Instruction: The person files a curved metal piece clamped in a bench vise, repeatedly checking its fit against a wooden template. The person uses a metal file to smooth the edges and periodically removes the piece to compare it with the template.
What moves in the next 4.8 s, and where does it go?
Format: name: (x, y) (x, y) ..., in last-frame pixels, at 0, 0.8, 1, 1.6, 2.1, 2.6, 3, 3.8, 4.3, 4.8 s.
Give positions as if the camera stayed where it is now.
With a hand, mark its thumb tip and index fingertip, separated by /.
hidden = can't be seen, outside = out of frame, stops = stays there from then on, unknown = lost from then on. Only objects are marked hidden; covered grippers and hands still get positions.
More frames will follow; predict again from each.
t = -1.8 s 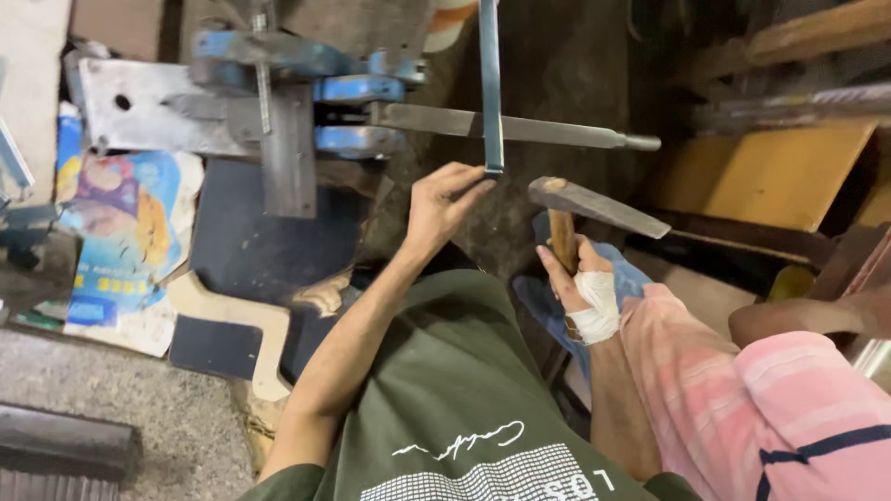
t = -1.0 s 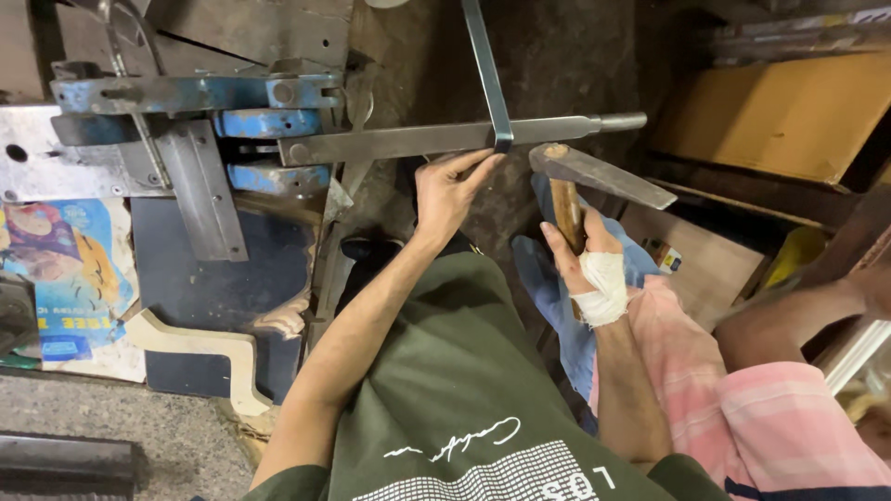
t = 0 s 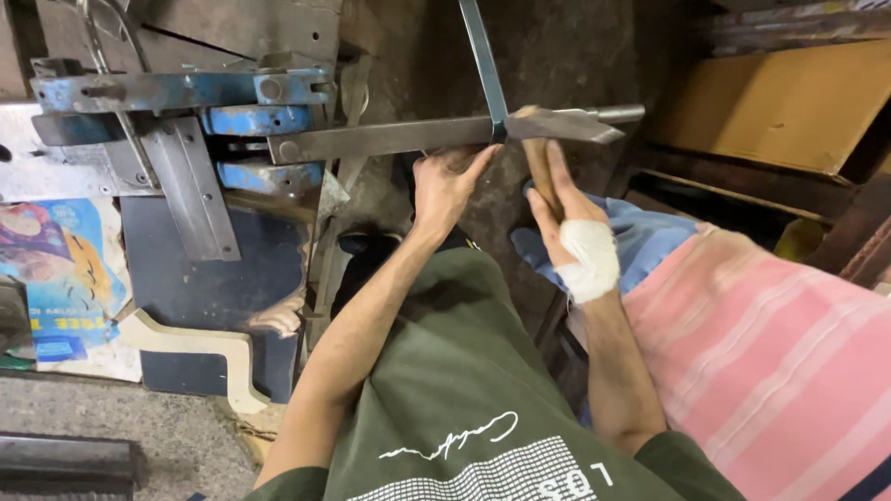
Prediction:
long blue steel strip with a curved end: (479, 47) (236, 170) (33, 320) (35, 359) (18, 468) outside outside outside outside outside
hammer with wooden handle: (542, 174) (401, 283) (270, 329) (198, 356) stops
zigzag plywood template: (216, 341) (216, 341) (216, 341) (191, 315) (82, 409) outside outside outside outside outside
left hand: (493, 152)/(482, 147) (230, 394)/(235, 372) (113, 476)/(119, 460) (131, 437)/(124, 415) outside/(96, 488) outside outside outside outside outside
right hand: (534, 192)/(564, 139) (429, 285)/(412, 240) (321, 321)/(277, 280) (215, 383)/(159, 397) (126, 475)/outside outside outside outside outside outside

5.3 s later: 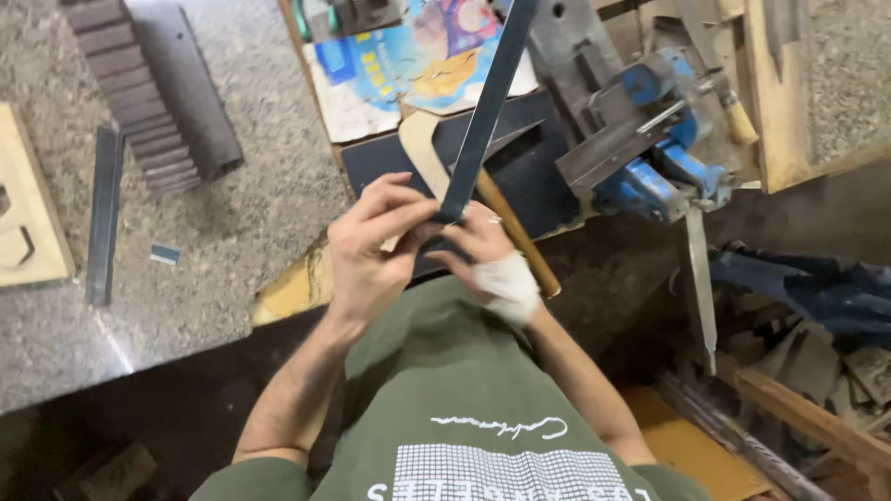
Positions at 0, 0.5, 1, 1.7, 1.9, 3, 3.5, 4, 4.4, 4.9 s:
long blue steel strip with a curved end: (494, 95) (512, 135) (550, 247) (506, 183) (503, 181) (537, 208) stops
long steel lever handle of the blue bender: (700, 285) (700, 285) (700, 285) (665, 280) (664, 283) (656, 287) stops
left hand: (435, 224)/(438, 203) (547, 264)/(572, 247) (532, 253)/(580, 235) (488, 209)/(508, 168) (485, 211)/(504, 171) (510, 229)/(538, 198) (508, 226)/(537, 194) (501, 227)/(529, 196) (504, 227)/(530, 197) (509, 228)/(535, 198)
right hand: (445, 252)/(445, 220) (578, 270)/(592, 257) (631, 267)/(651, 227) (650, 290)/(671, 288) (648, 290)/(665, 291) (637, 296)/(657, 292) stops

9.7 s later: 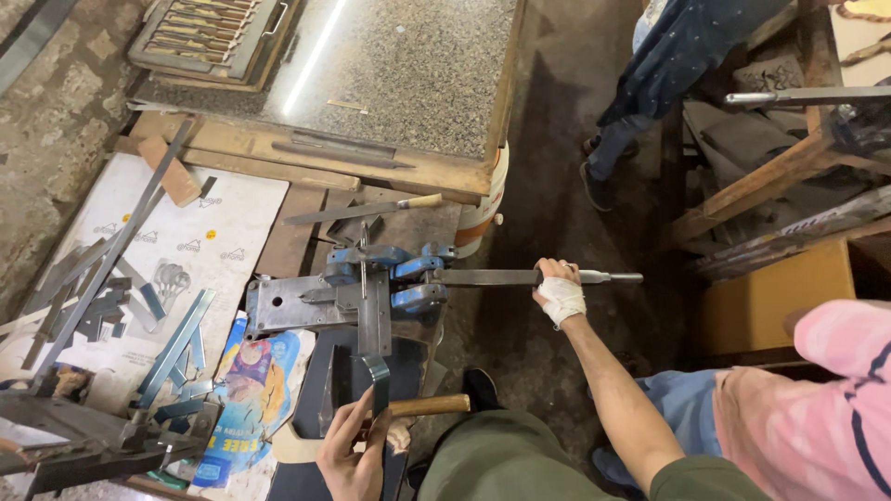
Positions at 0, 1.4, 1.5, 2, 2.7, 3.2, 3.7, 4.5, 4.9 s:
long blue steel strip with a curved end: (380, 390) (382, 383) (378, 382) (368, 389) (369, 394) (381, 371) (343, 352) (313, 332) (300, 304)
left hand: (386, 417)/(370, 385) (385, 408)/(373, 377) (383, 410)/(369, 379) (376, 418)/(360, 387) (373, 417)/(356, 387) (380, 401)/(367, 371) (349, 379)/(333, 351) (322, 354)/(301, 330) (307, 312)/(289, 299)
right hand: (535, 289)/(537, 274) (816, 253)/outside (772, 231)/(857, 212) (665, 224)/(716, 187) (631, 227)/(677, 189) (538, 257)/(552, 216) (510, 285)/(517, 248) (550, 286)/(559, 270) (568, 280)/(577, 268)

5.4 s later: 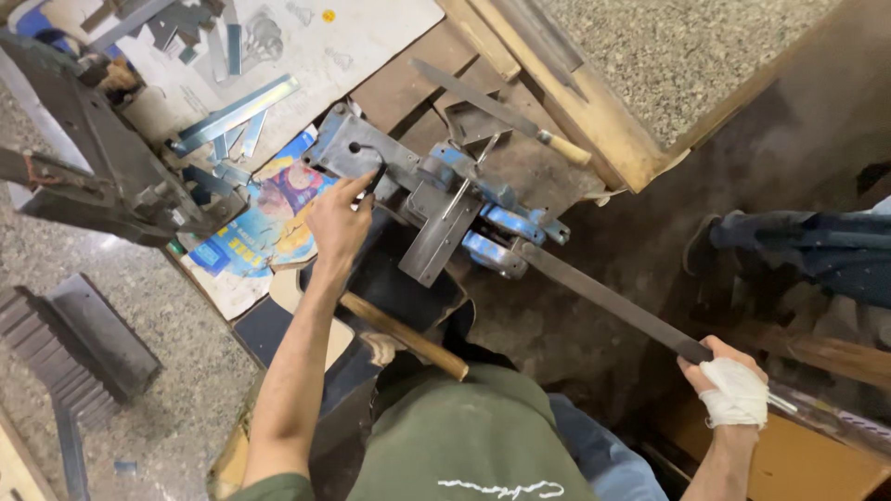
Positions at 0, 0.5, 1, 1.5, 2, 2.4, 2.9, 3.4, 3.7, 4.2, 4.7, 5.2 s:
long blue steel strip with a curved end: (377, 175) (381, 171) (386, 171) (379, 159) (370, 347) (348, 316) (337, 286) (307, 280) (324, 278) (483, 398) (573, 430) (637, 465)
zigzag plywood template: (334, 331) (334, 331) (334, 331) (334, 331) (334, 331) (334, 331) (334, 331) (384, 331) (429, 359) (512, 411) (596, 464) outside
long steel lever handle of the blue bender: (640, 319) (620, 309) (629, 319) (621, 317) (616, 345) stops
left hand: (372, 196)/(372, 172) (374, 188)/(381, 169) (378, 185)/(381, 170) (376, 185)/(374, 165) (364, 354)/(382, 339) (306, 367)/(302, 350) (300, 378)/(307, 349) (266, 387)/(279, 362) (259, 398)/(277, 363) (351, 456)/(381, 418) (420, 477)/(443, 439) (461, 492)/(489, 449)
right hand: (681, 356)/(698, 354) (659, 349)/(675, 346) (661, 357)/(676, 353) (642, 356)/(667, 332) (442, 390)/(403, 346) (394, 400)/(385, 389) (342, 393)/(328, 369) (368, 379)/(345, 362) (399, 398)/(356, 379) (459, 444)/(419, 436) (516, 484)/(502, 472) outside

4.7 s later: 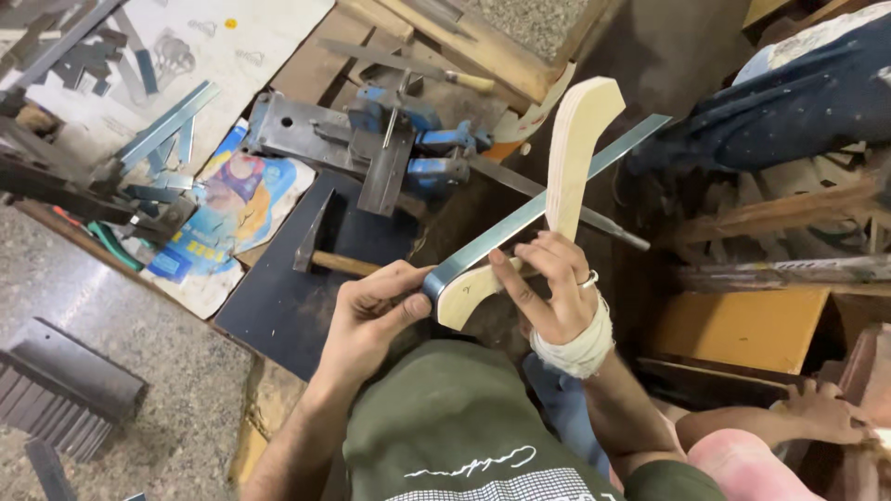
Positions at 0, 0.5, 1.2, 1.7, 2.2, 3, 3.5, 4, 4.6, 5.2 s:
long blue steel strip with a curved end: (536, 209) (588, 214) (599, 251) (596, 247) (582, 242) (565, 237) (557, 237) (558, 235) (567, 236) (572, 236)
zigzag plywood template: (561, 230) (615, 238) (646, 282) (643, 280) (628, 277) (604, 269) (593, 269) (593, 266) (607, 267) (610, 267)
left hand: (431, 298)/(441, 267) (467, 293)/(479, 260) (466, 293)/(481, 273) (462, 289)/(477, 273) (448, 286)/(462, 269) (431, 285)/(446, 267) (425, 284)/(441, 268) (422, 284)/(439, 265) (433, 277)/(450, 260) (434, 276)/(451, 259)
right hand: (510, 284)/(493, 250) (546, 286)/(541, 249) (556, 305)/(564, 277) (559, 308)/(561, 276) (539, 290)/(544, 269) (520, 293)/(518, 267) (508, 293)/(509, 267) (510, 295)/(508, 265) (521, 284)/(522, 260) (522, 290)/(522, 260)

